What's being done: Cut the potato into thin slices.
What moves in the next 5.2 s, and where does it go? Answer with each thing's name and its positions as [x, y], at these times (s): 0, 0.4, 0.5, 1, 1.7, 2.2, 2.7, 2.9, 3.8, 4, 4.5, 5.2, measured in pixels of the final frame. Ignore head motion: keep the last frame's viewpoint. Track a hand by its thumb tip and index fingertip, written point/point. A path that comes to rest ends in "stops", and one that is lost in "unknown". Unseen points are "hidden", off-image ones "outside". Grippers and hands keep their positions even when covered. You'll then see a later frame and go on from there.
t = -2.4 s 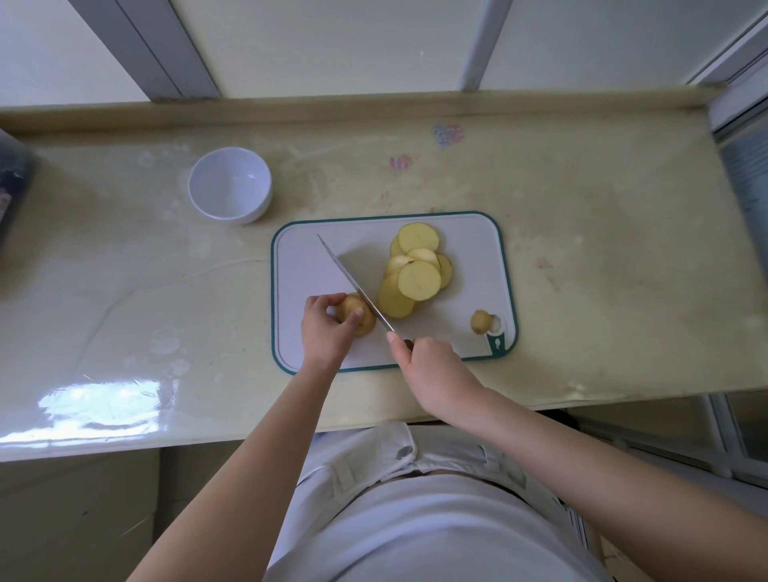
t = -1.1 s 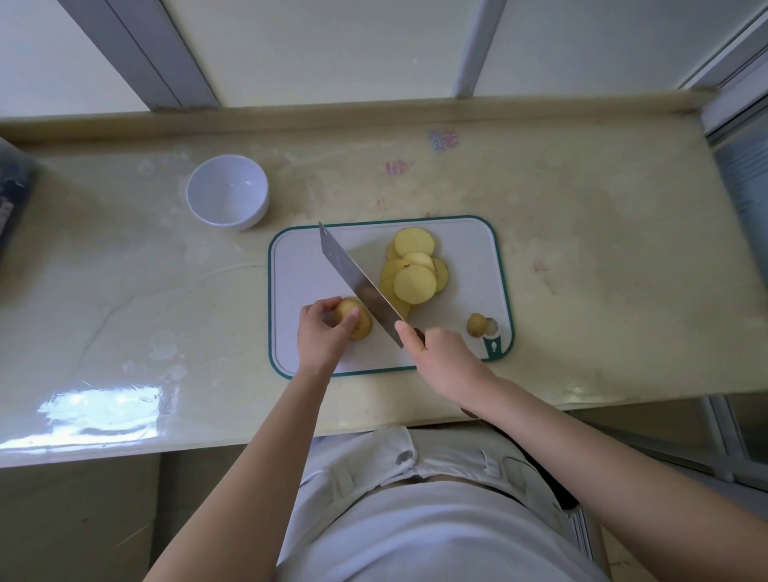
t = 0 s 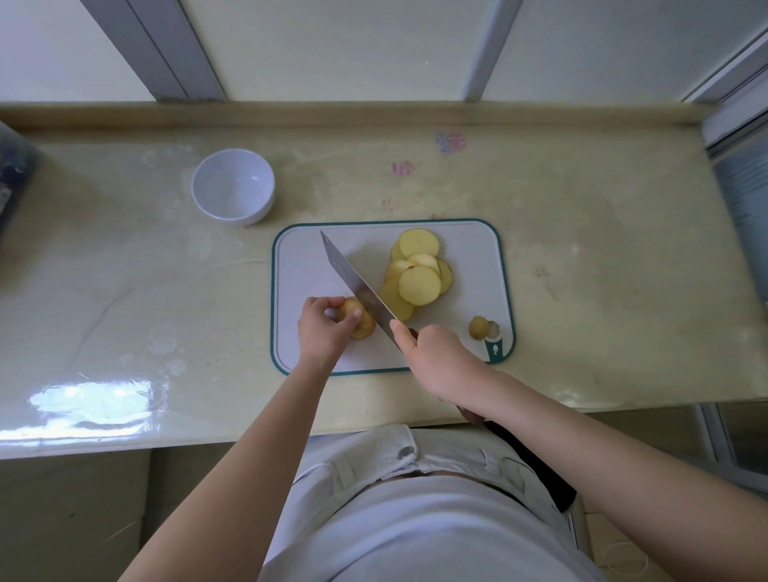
right hand: [391, 319]/[415, 361] [386, 318]/[409, 361] [384, 319]/[407, 360] [384, 317]/[406, 356] [400, 321]/[419, 371] [402, 326]/[419, 380] [406, 321]/[419, 350] [392, 322]/[409, 358] [394, 337]/[418, 381] [386, 331]/[411, 375] [386, 331]/[411, 370] [387, 321]/[413, 361]

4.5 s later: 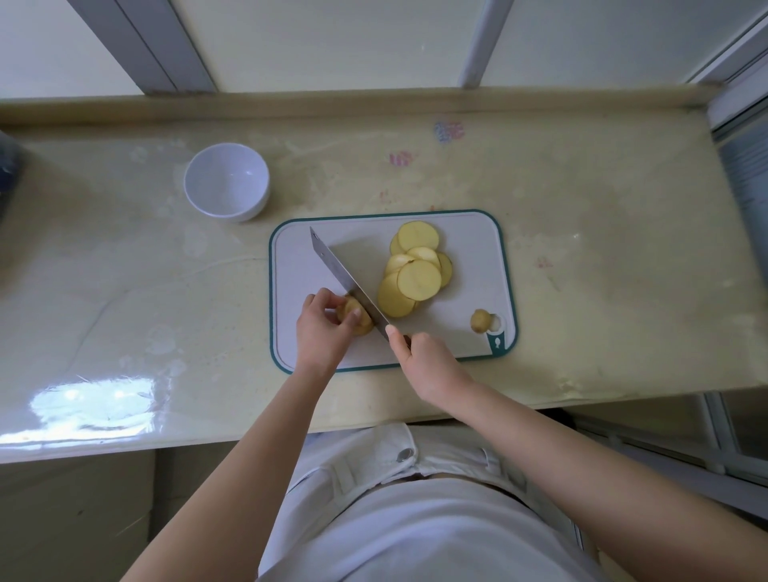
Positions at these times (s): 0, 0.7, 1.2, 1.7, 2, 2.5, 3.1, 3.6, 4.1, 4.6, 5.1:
right hand: [387, 326]/[413, 365] [388, 316]/[415, 356] [396, 307]/[424, 353] [397, 311]/[426, 359] [397, 314]/[428, 361] [395, 308]/[428, 357] [387, 302]/[409, 337] [393, 316]/[421, 357] [384, 316]/[410, 357] [385, 299]/[413, 345] [394, 301]/[423, 350]

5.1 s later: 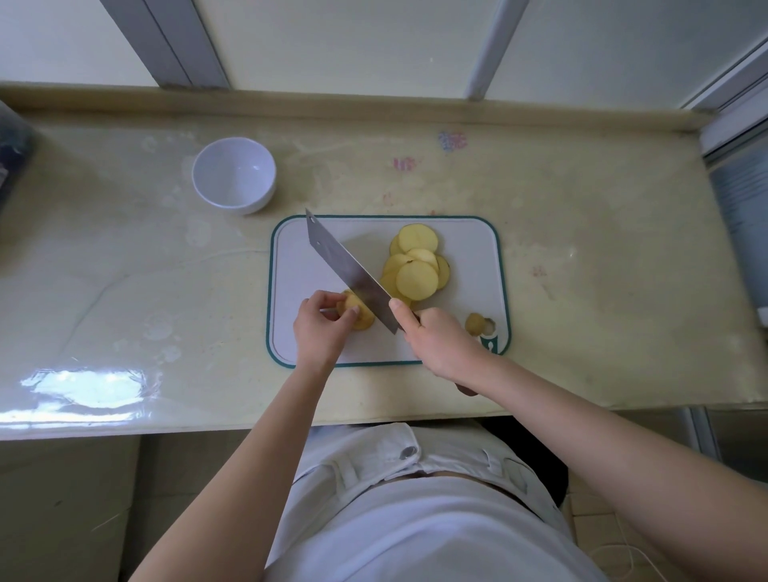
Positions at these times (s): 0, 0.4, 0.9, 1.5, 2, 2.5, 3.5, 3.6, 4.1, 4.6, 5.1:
cleaver with brown handle: [360, 281] [359, 287] [355, 286] [350, 282] [343, 284] [345, 274] [355, 287] [355, 288] [354, 285] [340, 282] [341, 282]
right hand: [391, 298]/[418, 347] [393, 303]/[418, 353] [384, 303]/[413, 344] [386, 295]/[392, 326] [370, 309]/[396, 350] [370, 287]/[397, 331] [387, 301]/[419, 351] [386, 302]/[419, 350] [386, 293]/[418, 336] [372, 301]/[394, 338] [370, 307]/[397, 345]

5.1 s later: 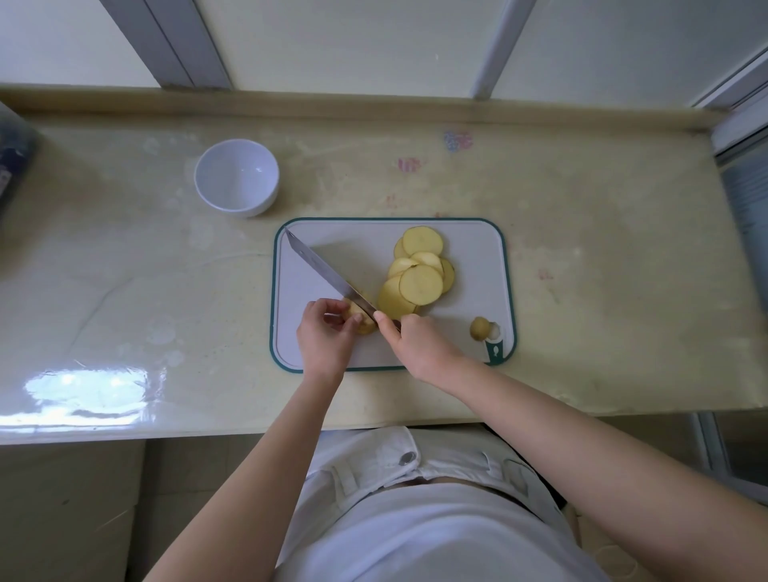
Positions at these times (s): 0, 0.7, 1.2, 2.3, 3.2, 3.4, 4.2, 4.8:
right hand: [374, 312]/[401, 350] [389, 300]/[413, 347] [390, 311]/[422, 355] [387, 300]/[406, 334] [371, 306]/[401, 346] [370, 313]/[400, 350] [383, 295]/[413, 343] [384, 311]/[419, 358]

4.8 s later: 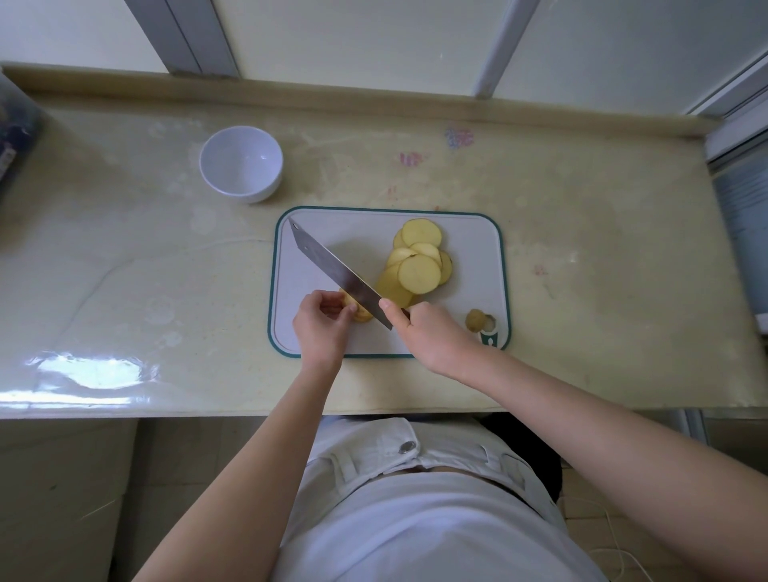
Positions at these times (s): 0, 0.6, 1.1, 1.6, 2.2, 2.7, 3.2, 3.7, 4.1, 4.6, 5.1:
right hand: [382, 296]/[415, 343] [372, 295]/[402, 334] [404, 309]/[403, 279] [364, 291]/[389, 325] [363, 292]/[389, 329] [380, 302]/[410, 343] [377, 314]/[406, 349] [376, 299]/[403, 341] [380, 295]/[410, 339] [373, 303]/[403, 348] [374, 307]/[389, 341]

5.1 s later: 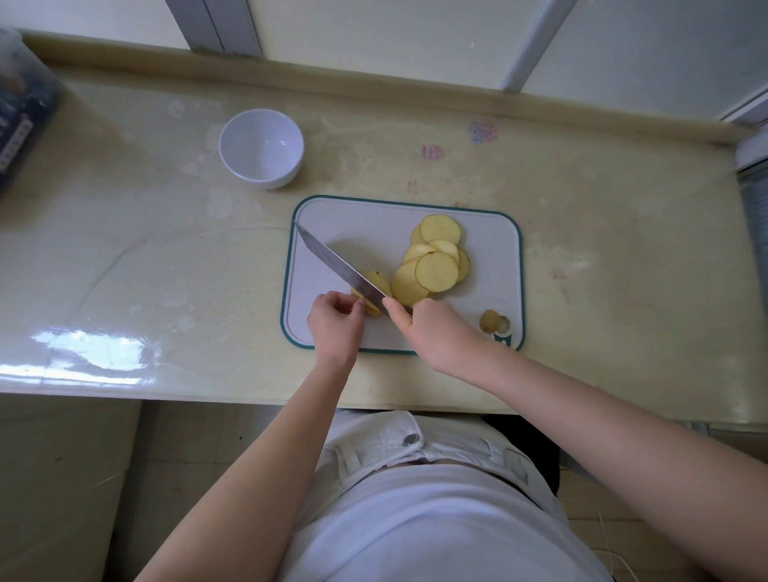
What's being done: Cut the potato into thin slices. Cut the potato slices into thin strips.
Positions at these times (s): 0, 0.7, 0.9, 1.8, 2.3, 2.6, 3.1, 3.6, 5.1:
cleaver with brown handle: [354, 278] [353, 278] [354, 279] [350, 275] [350, 275] [354, 268] [374, 260] [368, 270] [387, 269]
left hand: [357, 301]/[359, 303] [357, 299]/[357, 302] [357, 299]/[358, 303] [358, 301]/[360, 305] [357, 302]/[360, 306] [358, 301]/[360, 306] [300, 257]/[309, 258] [427, 313]/[422, 248] [394, 239]/[396, 237]
right hand: [391, 302]/[405, 338] [392, 299]/[403, 334] [383, 300]/[412, 338] [382, 299]/[407, 334] [381, 301]/[408, 341] [388, 295]/[412, 336] [419, 309]/[448, 335] [416, 328]/[452, 326] [407, 301]/[448, 300]

